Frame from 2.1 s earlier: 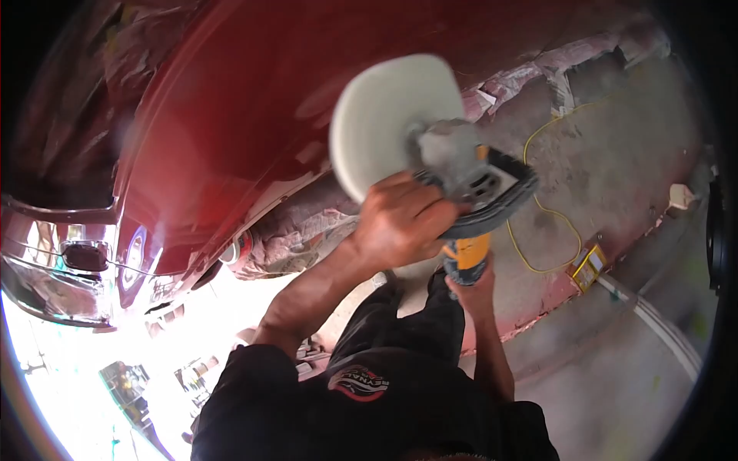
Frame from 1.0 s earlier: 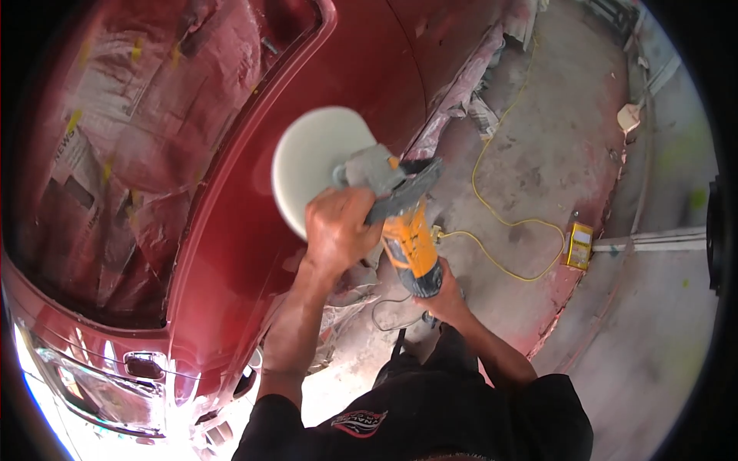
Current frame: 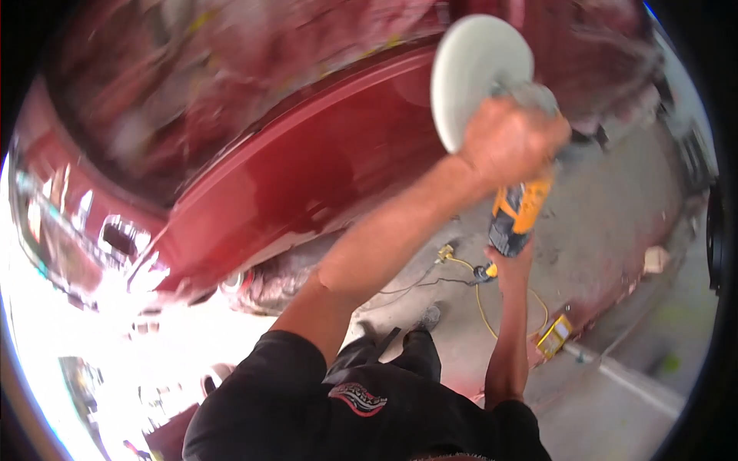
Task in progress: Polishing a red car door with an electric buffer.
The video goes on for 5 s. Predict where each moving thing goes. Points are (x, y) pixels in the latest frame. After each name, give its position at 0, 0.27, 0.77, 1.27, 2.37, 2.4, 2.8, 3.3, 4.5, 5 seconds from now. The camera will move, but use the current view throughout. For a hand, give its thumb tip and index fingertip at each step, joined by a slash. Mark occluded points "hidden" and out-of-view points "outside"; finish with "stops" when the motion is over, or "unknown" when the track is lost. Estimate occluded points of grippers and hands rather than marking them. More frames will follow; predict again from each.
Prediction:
yellow electric buffer with white pad: (521, 144) (435, 200) (253, 293) (228, 288) (155, 266) (155, 265) (135, 239) (66, 189) (132, 231) (185, 268)
left hand: (542, 155)/(545, 141) (421, 250)/(402, 252) (219, 339)/(207, 342) (200, 329)/(192, 339) (118, 322)/(111, 328) (120, 326)/(114, 332) (110, 309)/(103, 334) (40, 249)/(34, 277) (101, 296)/(101, 319) (157, 318)/(150, 337)
right hand: (488, 249)/(519, 220) (431, 303)/(465, 269) (321, 346)/(330, 312) (308, 337)/(305, 305) (246, 337)/(252, 303) (244, 337)/(250, 302) (228, 325)/(233, 278) (177, 287)/(172, 234) (225, 312)/(221, 265) (256, 336)/(252, 292)

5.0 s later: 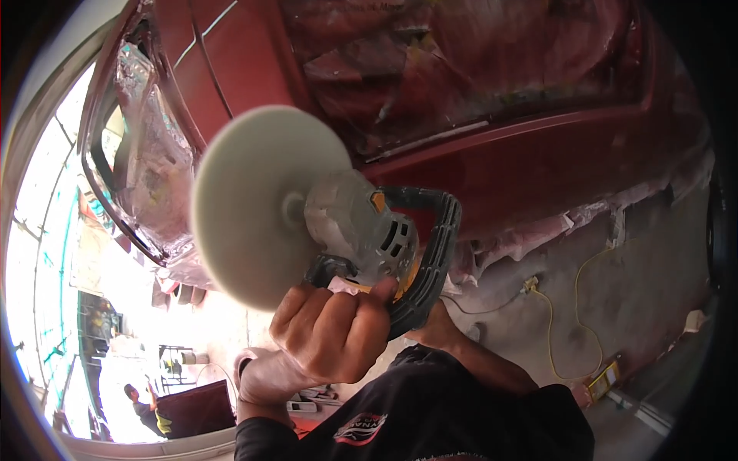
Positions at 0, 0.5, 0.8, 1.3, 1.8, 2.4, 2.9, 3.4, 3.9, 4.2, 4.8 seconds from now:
yellow electric buffer with white pad: (363, 236) (359, 254) (346, 255) (345, 231) (355, 228) (209, 47) (264, 188) (251, 167) (218, 63) (205, 43) (136, 27)
left hand: (378, 283)/(358, 310) (387, 299)/(368, 321) (370, 305)/(357, 327) (343, 282)/(331, 303) (352, 287)/(332, 310) (104, 53)/(91, 60) (201, 253)/(187, 264) (196, 241)/(178, 252) (138, 130)/(110, 143) (102, 80)/(89, 86) unknown
right hand: (394, 329)/(400, 282) (393, 339)/(402, 289) (385, 338)/(394, 289) (388, 322)/(394, 273) (394, 318)/(404, 266) (374, 200)/(392, 120) (388, 306)/(405, 248) (397, 308)/(413, 241) (404, 238)/(425, 148) (390, 211)/(407, 102) (277, 125)/(284, 47)

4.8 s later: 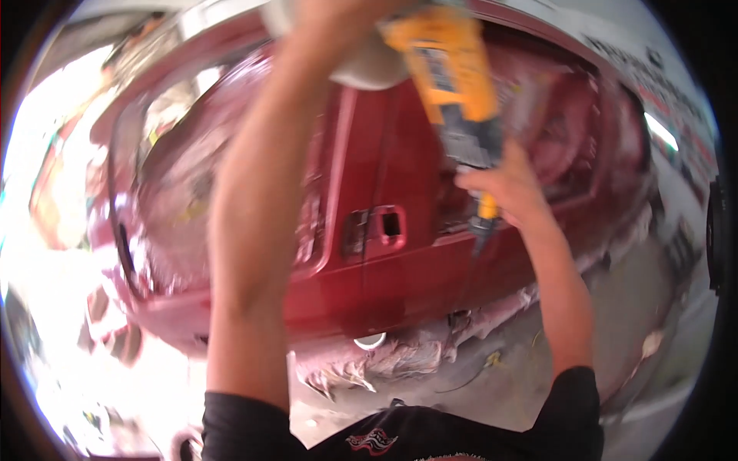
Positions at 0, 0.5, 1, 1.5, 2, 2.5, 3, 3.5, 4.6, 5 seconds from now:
yellow electric buffer with white pad: (432, 52) (398, 7) outside outside outside (141, 80) (147, 116) (239, 55) (175, 127) (143, 351)
paint-stained plastic and newspaper masking sheet: (190, 196) (190, 196) (190, 196) (190, 196) (190, 196) (190, 196) (190, 196) (190, 196) (190, 196) (235, 194)
left hand: outside outside outside outside outside (82, 77)/(81, 77) (81, 99)/(73, 92) outside (44, 111)/(41, 102) (73, 322)/(68, 324)
right hand: (464, 184)/(469, 139) (417, 130)/(435, 96) (472, 40)/(470, 30) (497, 33)/(474, 11) (390, 32)/outside (228, 133)/(232, 81) (235, 203)/(238, 138) (300, 179)/(328, 99) (268, 246)/(275, 143) (271, 112)/(282, 57)

